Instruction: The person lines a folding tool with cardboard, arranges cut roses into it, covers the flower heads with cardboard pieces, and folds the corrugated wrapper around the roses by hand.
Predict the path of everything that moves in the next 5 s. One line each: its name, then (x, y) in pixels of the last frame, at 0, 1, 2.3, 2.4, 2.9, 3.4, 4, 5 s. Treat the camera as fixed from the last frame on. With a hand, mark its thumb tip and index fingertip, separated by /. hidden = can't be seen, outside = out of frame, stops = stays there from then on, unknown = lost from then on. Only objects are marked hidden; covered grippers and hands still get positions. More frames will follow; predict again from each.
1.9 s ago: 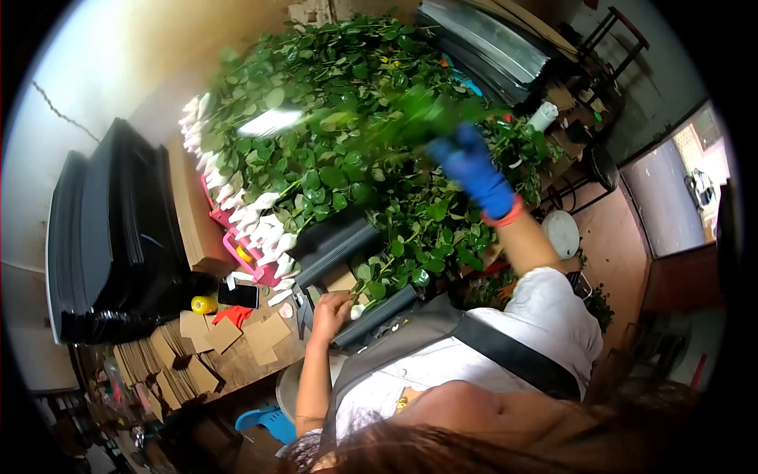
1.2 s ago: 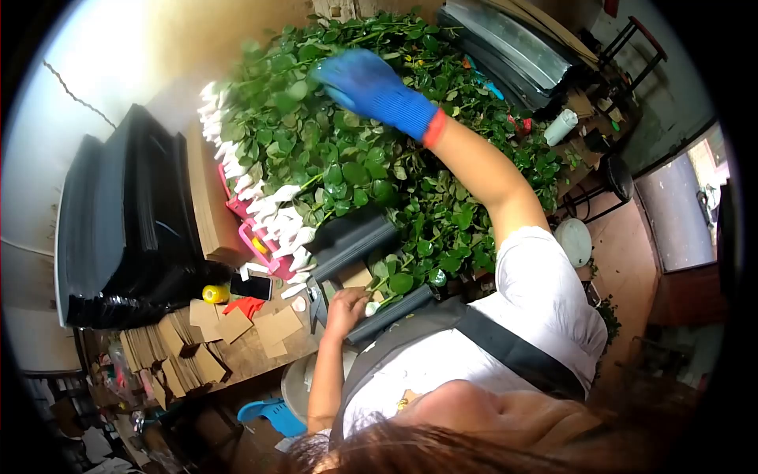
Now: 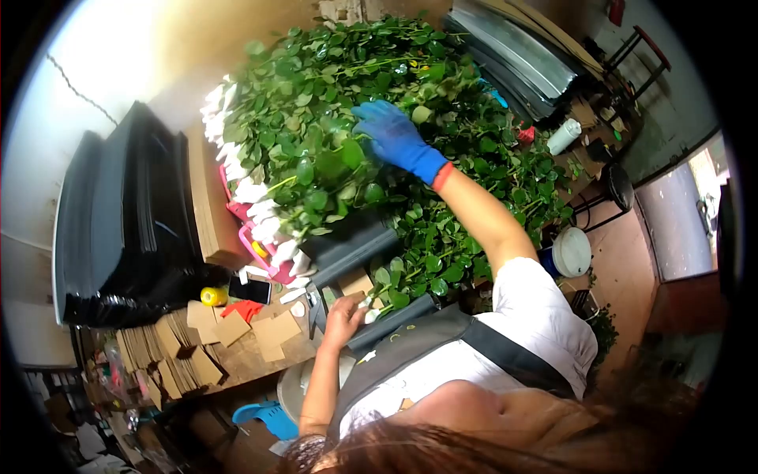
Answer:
leafy rose with netted bud: (332, 166) (374, 193) (422, 252) (420, 254) (409, 261) stops
leafy pink rose: hidden hidden hidden hidden hidden (366, 217) (381, 259) (382, 256)
white net bud sleeve: hidden hidden hidden hidden hidden (248, 247) (341, 280) (312, 296)
left hand: (366, 309)/(362, 299) (367, 305)/(356, 288) (360, 293)/(340, 280) (359, 293)/(339, 281) (360, 293)/(348, 279) (363, 294)/(348, 282) (363, 293)/(349, 285) (337, 288)/(336, 291)
right hand: (370, 142)/(360, 132) (438, 204)/(426, 198) (471, 223)/(469, 215) (472, 225)/(469, 218) (456, 212)/(445, 198) (473, 185)/(450, 178) (377, 284)/(369, 266) (371, 278)/(372, 269)

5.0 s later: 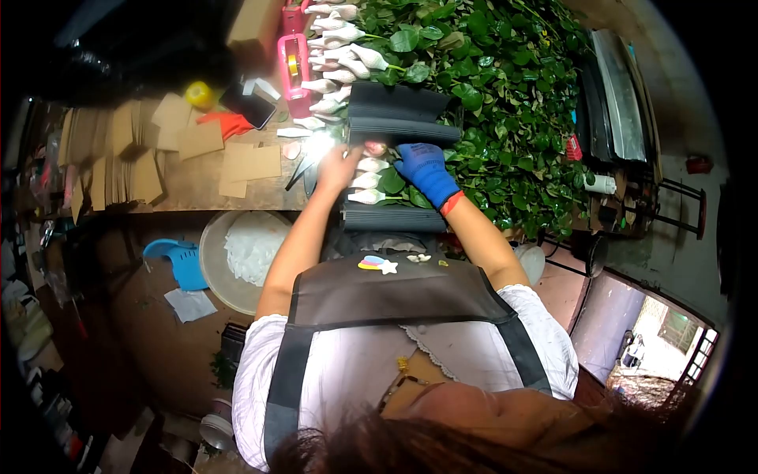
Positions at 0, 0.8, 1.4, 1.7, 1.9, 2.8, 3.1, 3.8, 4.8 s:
white net bud sleeve: (371, 165) (370, 165) (312, 201) hidden hidden hidden hidden hidden hidden
white net bud sleeve: (366, 180) (366, 180) (366, 180) (369, 179) (344, 172) hidden hidden hidden hidden
white net bud sleeve: (367, 196) (367, 196) (367, 196) (367, 196) (367, 196) (301, 204) hidden hidden hidden
left hand: (354, 151)/(348, 153) (360, 161)/(349, 169) (321, 168)/(312, 181) (359, 175)/(351, 186) (325, 167)/(327, 179) (305, 208)/(298, 211) (336, 201)/(317, 177) (372, 184)/(360, 155) (371, 172)/(360, 161)
right hand: (395, 162)/(400, 154) (392, 166)/(399, 157) (395, 176)/(399, 162) (388, 184)/(390, 175) (384, 180)/(391, 176) (392, 193)/(393, 193) (372, 193)/(369, 191) (385, 186)/(383, 178) (384, 162)/(387, 155)

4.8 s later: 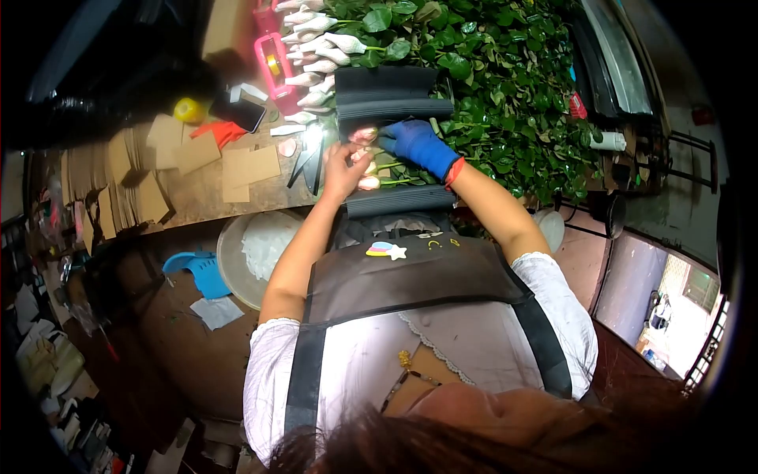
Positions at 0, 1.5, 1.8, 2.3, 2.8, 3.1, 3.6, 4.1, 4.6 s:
black corrugated wrapper: (393, 108) (393, 108) (393, 108) (385, 101) (387, 164) (392, 162) (409, 141) (409, 137) (400, 136)
left hand: (369, 157)/(356, 147) (366, 153)/(357, 144) (366, 152)/(355, 144) (365, 150)/(361, 140) (343, 160)/(343, 150) (394, 178)/(396, 140) (389, 185)/(402, 143) (383, 181)/(401, 144) (388, 178)/(391, 138)
right hand: (380, 145)/(382, 138) (357, 149)/(367, 142) (377, 138)/(377, 127) (454, 96)/(439, 81) (420, 172)/(415, 154) (413, 179)/(417, 163) (389, 196)/(393, 188) (390, 202)/(394, 190) (383, 179)/(382, 162)

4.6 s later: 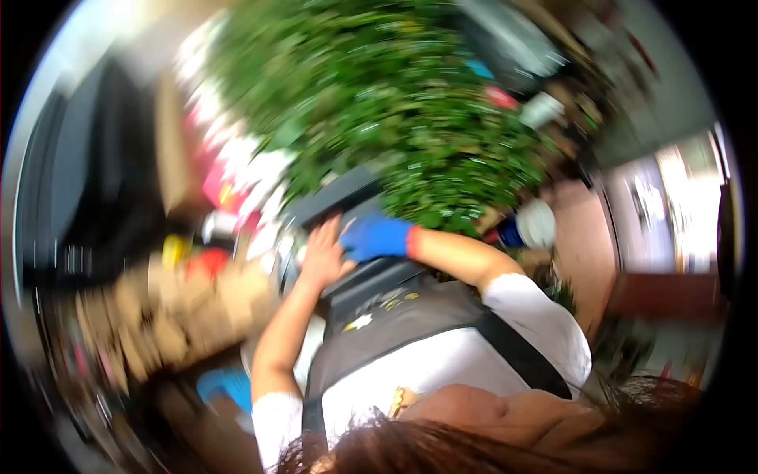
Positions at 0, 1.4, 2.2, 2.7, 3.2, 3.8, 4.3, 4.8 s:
black corrugated wrapper: (349, 219) (360, 256) (358, 227) (359, 223) (356, 229) (350, 215) stops
brown cardboard piece: (251, 288) (339, 245) (339, 249) (340, 247) (342, 246) (338, 239) stops
leafy rose with netted bud: hidden hidden hidden (274, 26) (337, 147) (397, 219) stops
left hand: (354, 259)/(342, 224) (335, 260)/(330, 238) (339, 254)/(341, 248) (341, 251)/(343, 243) (341, 255)/(342, 245) (347, 259)/(340, 239) (354, 260)/(348, 233) (349, 270)/(345, 235)
right hand: (349, 263)/(344, 248) (352, 250)/(369, 247) (386, 117)/(381, 108) (368, 15)/outside (371, 130)/(357, 121) (424, 207)/(414, 199) (400, 186)/(391, 181) (430, 206)/(427, 195)

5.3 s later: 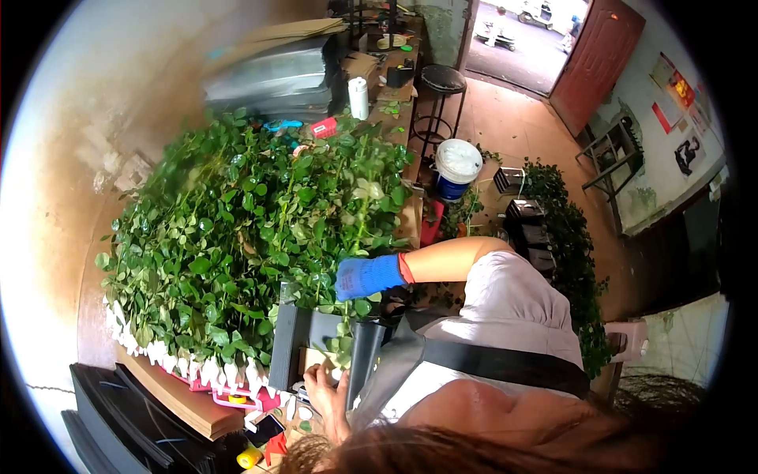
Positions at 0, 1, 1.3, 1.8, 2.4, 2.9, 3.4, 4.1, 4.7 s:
leafy rose with netted bud: hidden hidden (229, 250) (343, 316) (341, 312) (341, 312) (341, 312) (341, 312) hidden
leafy rose with netted bud: hidden hidden hidden hidden hidden (245, 276) (286, 286) (266, 271) (319, 311)
left hand: (345, 375)/(326, 364) (348, 373)/(334, 365) (342, 373)/(335, 366) (343, 373)/(309, 365) (333, 371)/(323, 363) (332, 369)/(327, 367) (331, 369)/(326, 365) (329, 369)/(326, 368) (330, 368)/(314, 368)
right hand: (348, 295)/(349, 293) (282, 258)/(273, 256) (260, 222)/(238, 226) (351, 288)/(346, 294) (272, 266)/(268, 265) (253, 232)/(239, 234) (298, 274)/(289, 265) (291, 241)/(266, 248) (323, 293)/(318, 297)

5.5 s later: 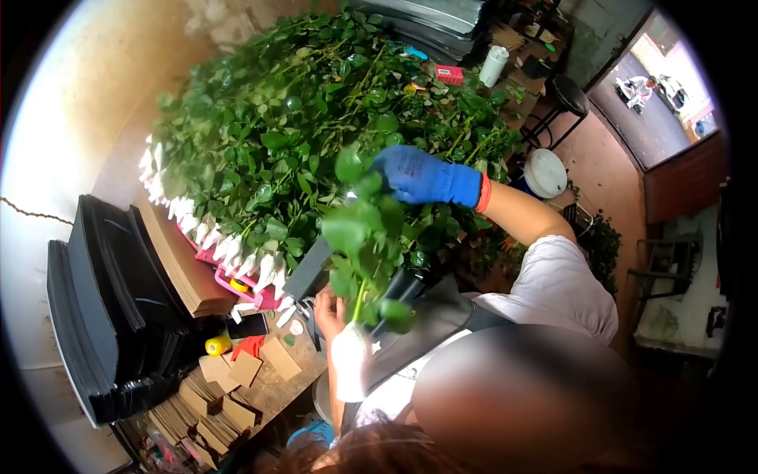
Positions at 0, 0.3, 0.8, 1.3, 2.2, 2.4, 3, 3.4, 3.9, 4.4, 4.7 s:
leafy rose with netted bud: (367, 243) (356, 266) (358, 278) (315, 269) (372, 235) (373, 239) (373, 239) hidden hidden hidden hidden
leafy rose with netted bud: hidden hidden hidden hidden hidden (310, 172) (256, 190) (388, 222) (368, 234) (353, 250) (352, 249)
white net bud sleeve: hidden hidden hidden hidden hidden hidden (183, 321) (329, 286) (325, 277) (322, 281) (309, 314)
left hand: (343, 300)/(336, 290) (344, 294)/(330, 282) (345, 288)/(334, 276) (342, 297)/(332, 287) (341, 293)/(324, 279) (341, 292)/(324, 278) (341, 293)/(328, 277) (341, 293)/(328, 284) (341, 294)/(325, 285) (315, 290)/(319, 295) (307, 322)/(310, 319)
right hand: (388, 195)/(374, 188) (385, 249)/(360, 241) (350, 289)/(345, 283) (344, 274)/(331, 273) (375, 219)/(367, 213) (326, 158)/(319, 151) (284, 168)/(266, 167) (426, 179)/(410, 172) (345, 258)/(349, 256) (341, 268)/(346, 261) (340, 270)/(345, 261)

